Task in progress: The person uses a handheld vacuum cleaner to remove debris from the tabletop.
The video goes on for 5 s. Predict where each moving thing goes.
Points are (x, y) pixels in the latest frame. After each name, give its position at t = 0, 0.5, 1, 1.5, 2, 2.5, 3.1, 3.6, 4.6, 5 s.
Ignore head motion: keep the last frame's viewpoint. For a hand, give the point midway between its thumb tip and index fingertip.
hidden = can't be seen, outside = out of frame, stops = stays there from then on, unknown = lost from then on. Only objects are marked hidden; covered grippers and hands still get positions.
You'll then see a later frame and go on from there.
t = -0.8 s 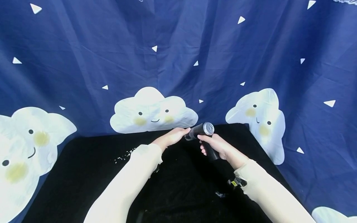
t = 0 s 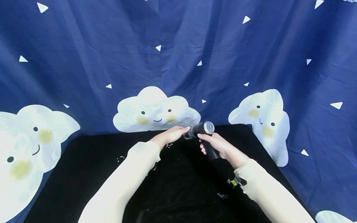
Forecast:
left hand: (188, 131) (187, 130) (186, 132) (190, 133) (187, 134) (185, 136) (186, 132) (183, 132) (181, 135) (186, 132)

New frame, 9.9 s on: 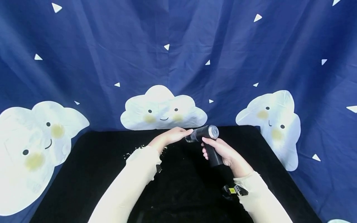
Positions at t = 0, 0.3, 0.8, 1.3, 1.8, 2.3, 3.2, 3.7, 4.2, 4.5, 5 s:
black handheld vacuum cleaner: (205, 133) (203, 134) (202, 133) (202, 134) (199, 132) (196, 136) (195, 138) (192, 140) (189, 141) (187, 141) (185, 140)
left hand: (190, 134) (191, 134) (189, 133) (188, 135) (186, 133) (183, 139) (179, 142) (177, 146) (173, 147) (172, 147) (170, 146)
right hand: (201, 143) (200, 143) (199, 142) (199, 143) (197, 140) (195, 145) (193, 147) (192, 150) (188, 152) (186, 152) (183, 151)

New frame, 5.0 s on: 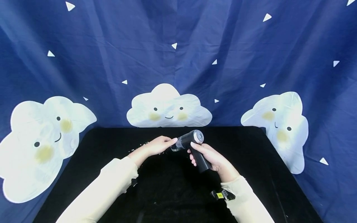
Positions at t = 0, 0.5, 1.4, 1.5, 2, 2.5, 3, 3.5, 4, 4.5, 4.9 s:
black handheld vacuum cleaner: (190, 139) (193, 139) (199, 138) (199, 139) (197, 140) (196, 138) (195, 140) (195, 138) (195, 141) (193, 140) (193, 137)
left hand: (175, 144) (178, 143) (185, 141) (185, 142) (183, 144) (181, 141) (180, 144) (181, 141) (180, 145) (178, 144) (178, 139)
right hand: (188, 149) (192, 149) (198, 148) (199, 148) (197, 151) (195, 148) (194, 150) (194, 148) (194, 151) (193, 150) (192, 147)

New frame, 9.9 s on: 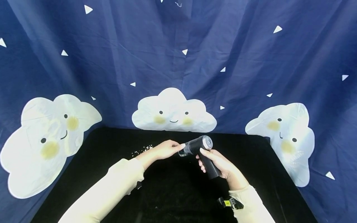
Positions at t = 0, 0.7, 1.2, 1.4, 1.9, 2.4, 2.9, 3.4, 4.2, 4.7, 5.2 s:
black handheld vacuum cleaner: (199, 145) (197, 147) (195, 146) (195, 146) (195, 145) (197, 137) (197, 136) (197, 137) (197, 139) (199, 138) (196, 140)
left hand: (182, 147) (180, 150) (179, 149) (179, 150) (179, 149) (183, 139) (186, 138) (186, 139) (184, 141) (187, 140) (184, 143)
right hand: (198, 155) (196, 156) (195, 156) (195, 157) (195, 155) (196, 147) (196, 146) (196, 147) (197, 149) (198, 149) (196, 150)

